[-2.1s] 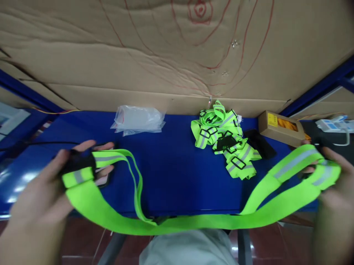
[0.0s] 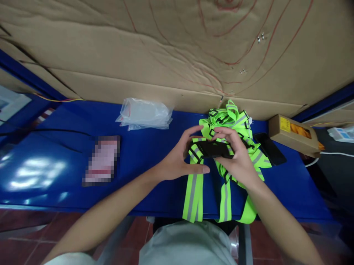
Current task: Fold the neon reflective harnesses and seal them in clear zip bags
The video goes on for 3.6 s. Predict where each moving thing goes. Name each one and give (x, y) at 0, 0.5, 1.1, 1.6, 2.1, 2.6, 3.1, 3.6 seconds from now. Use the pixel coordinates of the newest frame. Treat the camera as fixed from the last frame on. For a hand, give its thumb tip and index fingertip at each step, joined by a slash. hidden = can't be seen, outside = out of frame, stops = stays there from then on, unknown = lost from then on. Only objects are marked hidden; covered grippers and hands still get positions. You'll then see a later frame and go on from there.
neon green reflective harness: (210, 168) (211, 174) (202, 169) (198, 172) (201, 175) (208, 172) (207, 177) (198, 170)
left hand: (211, 172)/(205, 129) (201, 167)/(212, 158) (209, 160)/(204, 166) (209, 163)/(208, 150) (211, 167)/(209, 150) (218, 176)/(219, 164) (197, 164)/(219, 172) (199, 158)/(204, 154)
right hand: (214, 156)/(213, 132) (221, 150)/(216, 127) (208, 151)/(208, 159) (201, 155)/(198, 152) (205, 157)/(204, 149) (210, 154)/(212, 149) (217, 170)/(210, 165) (209, 174)/(203, 140)

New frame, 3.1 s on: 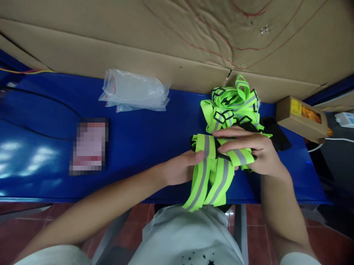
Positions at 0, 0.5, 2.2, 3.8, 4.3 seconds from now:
neon green reflective harness: (213, 166) (202, 158) (204, 167) (214, 155) (218, 154)
left hand: (204, 152)/(226, 159) (203, 145)/(208, 140) (209, 142)/(214, 146) (220, 167)/(225, 160) (222, 174)/(228, 166)
right hand: (225, 158)/(218, 152) (215, 163)/(209, 123) (209, 159)/(202, 150) (234, 132)/(232, 126) (235, 130)/(241, 115)

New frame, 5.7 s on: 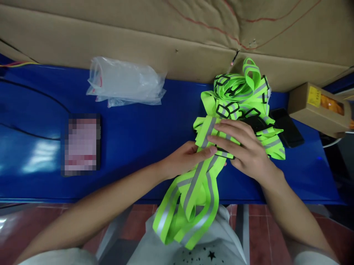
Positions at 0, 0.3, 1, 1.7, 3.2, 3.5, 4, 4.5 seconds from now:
neon green reflective harness: (202, 173) (212, 155) (202, 162) (204, 154) (209, 152) (211, 158) (216, 155) (224, 148)
right hand: (225, 150)/(209, 139) (239, 151)/(243, 129) (222, 161)/(210, 150) (217, 151)/(214, 128) (214, 142)/(221, 127) (206, 159)/(204, 136) (226, 133)/(223, 124) (232, 129)/(238, 114)

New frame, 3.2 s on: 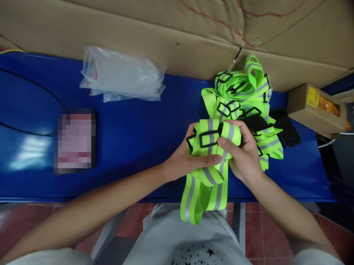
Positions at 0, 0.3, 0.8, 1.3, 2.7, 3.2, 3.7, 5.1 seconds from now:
neon green reflective harness: (210, 151) (212, 157) (218, 153) (225, 146) (196, 128) (202, 140) (207, 153) (217, 159)
left hand: (225, 159)/(211, 131) (223, 165)/(218, 153) (226, 174)/(222, 142) (220, 148)/(212, 148) (205, 132)/(206, 125) unknown
right hand: (216, 140)/(223, 126) (208, 157)/(206, 134) (229, 132)/(225, 122) (235, 128)/(241, 113) (216, 141)/(216, 147) (224, 153)/(223, 125) (211, 161)/(213, 132) (227, 160)/(216, 127)

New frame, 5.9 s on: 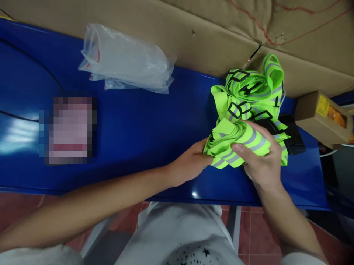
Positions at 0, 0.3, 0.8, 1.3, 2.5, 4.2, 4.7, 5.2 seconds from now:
neon green reflective harness: (233, 144) (215, 150) (221, 155) (220, 174) (267, 136) (267, 136) (264, 136) (257, 134)
crinkled clear zip bag: hidden hidden hidden hidden (196, 128) (196, 137) stops
right hand: (231, 146)/(241, 122) (219, 163)/(216, 152) (237, 178)/(261, 122) (215, 190)/(208, 168) (262, 140)/(259, 128) (261, 139)/(265, 128) (255, 138)/(259, 128) (253, 139)/(253, 127)

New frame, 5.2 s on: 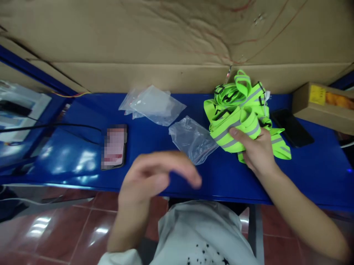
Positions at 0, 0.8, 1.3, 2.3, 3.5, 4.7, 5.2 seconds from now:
neon green reflective harness: (233, 129) (249, 120) (237, 130) (215, 146) (215, 147) (211, 151) (206, 140)
crinkled clear zip bag: (192, 139) (203, 148) (201, 134) (176, 137) (176, 142) (178, 157) (174, 153)
left hand: (182, 173)/(197, 165) (205, 163)/(219, 133) (213, 149)/(208, 110) (211, 164)/(215, 125) (212, 161)/(211, 136) (212, 168)/(214, 130) (213, 154)/(211, 120)
right hand: (228, 132)/(231, 124) (243, 121)/(247, 115) (231, 133)/(231, 126) (213, 143)/(213, 135) (221, 136)/(215, 140) (210, 151)/(205, 139) (213, 142)/(207, 132)

